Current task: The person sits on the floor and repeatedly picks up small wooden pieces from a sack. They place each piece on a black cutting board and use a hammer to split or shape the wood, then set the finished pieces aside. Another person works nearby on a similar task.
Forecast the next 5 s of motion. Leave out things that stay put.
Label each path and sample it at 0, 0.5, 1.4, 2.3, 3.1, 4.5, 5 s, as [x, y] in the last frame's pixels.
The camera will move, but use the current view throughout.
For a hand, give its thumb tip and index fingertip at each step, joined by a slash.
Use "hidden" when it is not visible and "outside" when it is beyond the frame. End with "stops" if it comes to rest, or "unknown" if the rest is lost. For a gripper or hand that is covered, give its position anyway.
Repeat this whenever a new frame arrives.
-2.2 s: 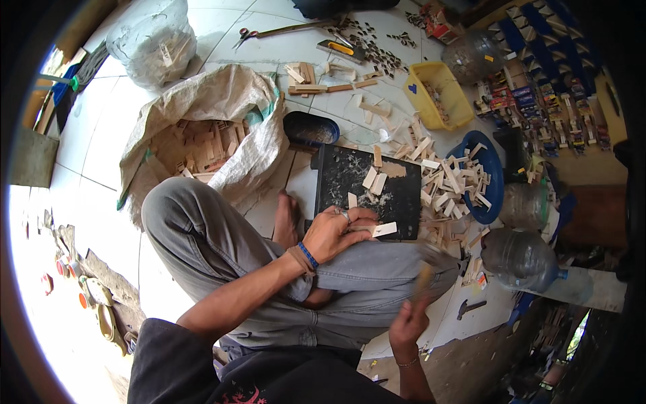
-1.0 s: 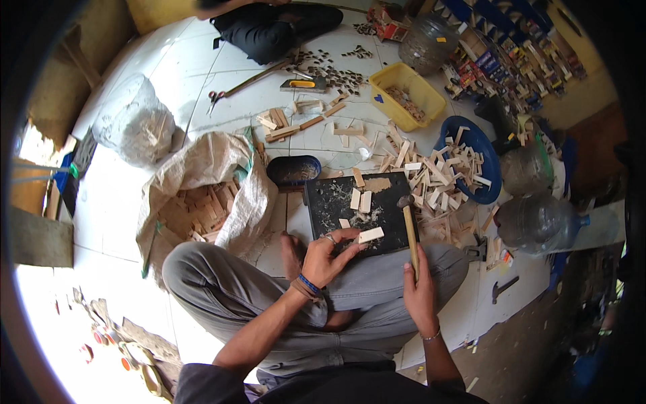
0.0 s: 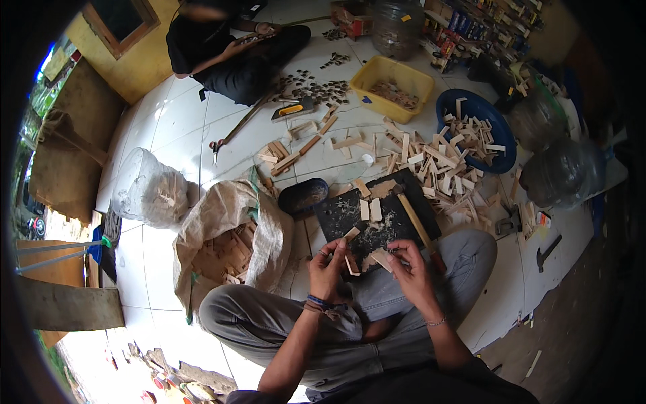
joined wooden slat piece: [350, 248] [362, 257] [373, 257] [375, 254] [376, 255] [377, 255] [370, 260]
left hand: [341, 243]/[343, 241] [360, 253]/[360, 244] [375, 265]/[374, 245] [376, 264]/[374, 245] [377, 264]/[374, 244] [376, 266]/[374, 244] [333, 217]/[333, 209]
right hand: [386, 259]/[386, 253] [366, 270]/[366, 256] [393, 247]/[388, 251] [390, 247]/[385, 249] [391, 248]/[384, 251] [388, 248]/[383, 252] [379, 249]/[378, 251]

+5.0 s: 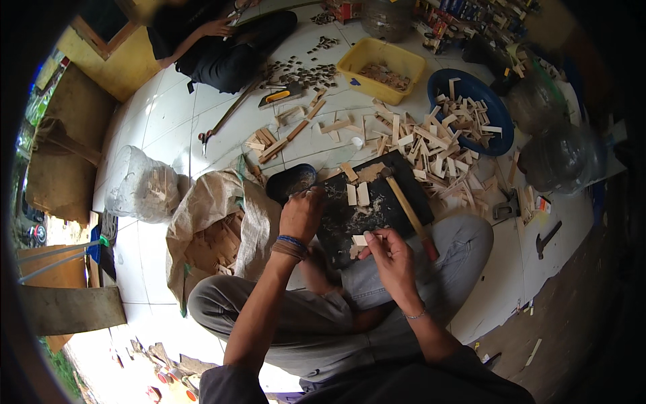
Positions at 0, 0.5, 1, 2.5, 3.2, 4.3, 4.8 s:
wooden-handled hammer: [408, 210] [408, 210] [408, 210] [408, 210] [408, 210] [408, 210] [441, 182]
joined wooden slat piece: [357, 246] [352, 246] [354, 244] [359, 243] [361, 243] [369, 239] [371, 239]
small wooden slat: [359, 240] [351, 244] [354, 241] [364, 239] [365, 240] [373, 238] [375, 238]
left hand: [321, 203]/[320, 194] [322, 204]/[330, 189] [334, 214]/[338, 204] [354, 238]/[356, 229] [351, 242]/[355, 235] [352, 241]/[338, 224] [358, 240]/[343, 224]
right hand: [367, 235]/[366, 238] [359, 241]/[360, 244] [362, 238]/[362, 241] [373, 231]/[372, 235] [369, 232]/[369, 234] [387, 229]/[396, 218] [448, 239]/[447, 217]

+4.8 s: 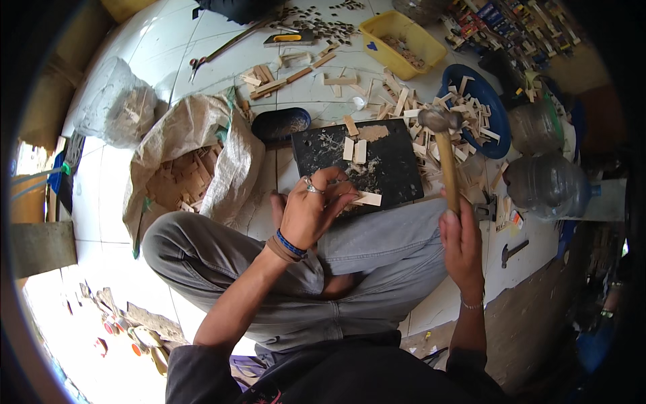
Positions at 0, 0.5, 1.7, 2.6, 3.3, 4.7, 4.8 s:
wooden-handled hammer: [446, 162] [419, 213] [384, 164] [384, 160] [381, 162] [422, 218] [407, 219]
joined wooden slat piece: [365, 199] [367, 199] [364, 201] [354, 197] [356, 197] [364, 185] [363, 184]
left hand: [349, 197]/[339, 176] [353, 198]/[341, 180] [353, 202]/[341, 183] [362, 208]/[355, 188] [360, 209]/[362, 194] [364, 202]/[364, 197] [364, 202]/[364, 197]
right hand: [441, 218]/[443, 197] [429, 255]/[429, 225] [379, 198]/[380, 209] [378, 190]/[379, 206] [376, 191]/[379, 203] [423, 257]/[429, 229] [424, 258]/[428, 229]

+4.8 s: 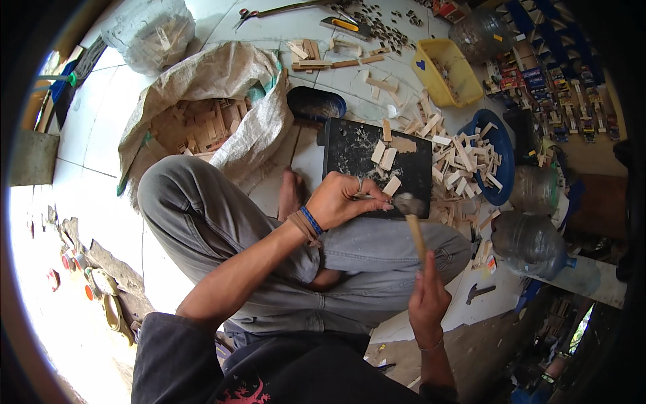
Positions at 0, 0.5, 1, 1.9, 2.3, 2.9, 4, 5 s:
wooden-handled hammer: [416, 234] [415, 234] [430, 245] [404, 236] [400, 234] [415, 202] [415, 215] [415, 215]
joined wooden slat piece: [388, 190] [386, 192] [385, 192] [386, 191] [389, 192] [375, 195] [362, 213] [478, 155]
left hand: [383, 207]/[384, 202] [384, 207]/[384, 184] [383, 205]/[380, 181] [380, 204]/[377, 178] [377, 203]/[375, 179] [361, 199]/[368, 192] [355, 213]/[363, 208] [327, 165]/[333, 144]
right hand: [418, 273]/[432, 248] [416, 275]/[430, 249] [415, 274]/[430, 250] [411, 271]/[430, 247] [405, 279]/[425, 257] [409, 227]/[422, 207] [374, 225]/[379, 201] [480, 175]/[484, 166]

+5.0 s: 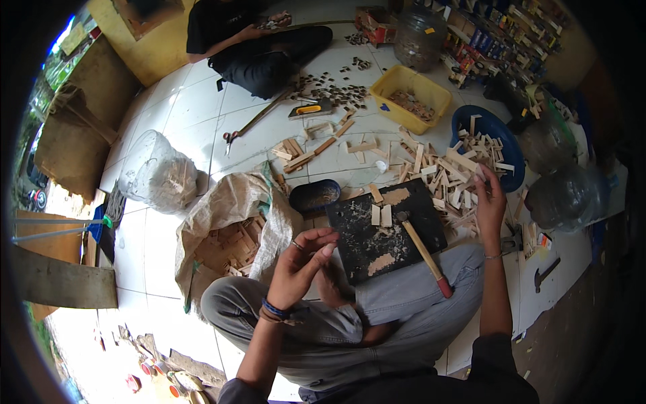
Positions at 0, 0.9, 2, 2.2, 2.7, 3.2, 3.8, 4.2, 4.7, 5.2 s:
pale wooden slat: [376, 215] [376, 215] [376, 215] [376, 215] [376, 215] [376, 215] [376, 221] [374, 230] [375, 229] [366, 236]
short wooden pieces: hidden hidden [283, 231] [353, 236] [345, 230] [338, 228] [356, 241] [361, 243] [360, 230] [355, 233]
left hand: [327, 252]/[328, 232] [236, 250]/[236, 242] [288, 253]/[283, 223] [352, 254]/[350, 232] [348, 237]/[346, 223] [343, 232]/[340, 218] [367, 242]/[360, 235] [373, 246]/[364, 238] [363, 237]/[357, 227] [354, 235]/[354, 232]
right hand: [476, 180]/[476, 169] [431, 218]/[431, 206] [388, 226]/[392, 214] [387, 228]/[392, 217] [385, 225]/[390, 215] [390, 207]/[398, 200] [380, 229]/[387, 223] [379, 217]/[390, 215] [385, 220]/[384, 212] [375, 232]/[374, 226]

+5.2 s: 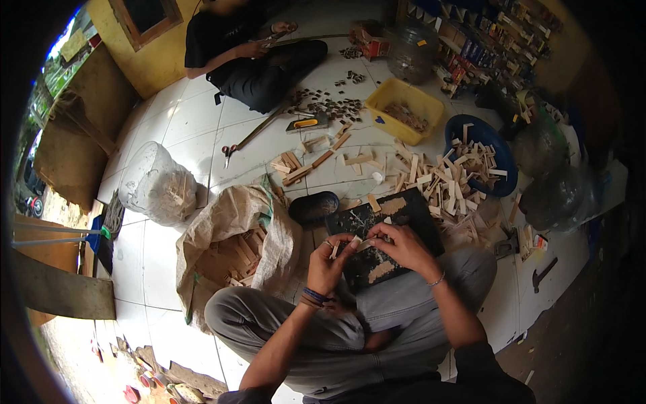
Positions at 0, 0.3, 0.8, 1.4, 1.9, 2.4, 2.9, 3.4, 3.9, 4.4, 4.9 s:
pale wooden slat: [365, 244] [358, 246] hidden hidden hidden hidden hidden hidden [377, 228] stops
pale wooden slat: [388, 220] [388, 220] [388, 220] [388, 220] [388, 220] [388, 220] [379, 228] [383, 233] [394, 263] [389, 266] [388, 264]
short wooden pieces: [354, 242] [346, 240] hidden hidden hidden [350, 243] [358, 250] [367, 257] [376, 265] hidden hidden
left hand: [354, 244]/[353, 242] [346, 245]/[345, 240] [344, 248]/[342, 247] [354, 247]/[360, 251] [358, 245]/[360, 244] [352, 248]/[353, 242] [329, 236]/[332, 224] [365, 259]/[350, 232] [382, 275]/[377, 260] [386, 275]/[382, 259] [388, 272]/[384, 257]
right hand: [374, 241]/[373, 235] [359, 238]/[356, 230] [349, 266]/[351, 233] [359, 268]/[356, 235] [365, 265]/[360, 236] [358, 257]/[360, 233] [381, 236]/[383, 225] [388, 237]/[382, 230] [398, 263]/[396, 259] [393, 264]/[391, 262] [394, 263]/[391, 258]

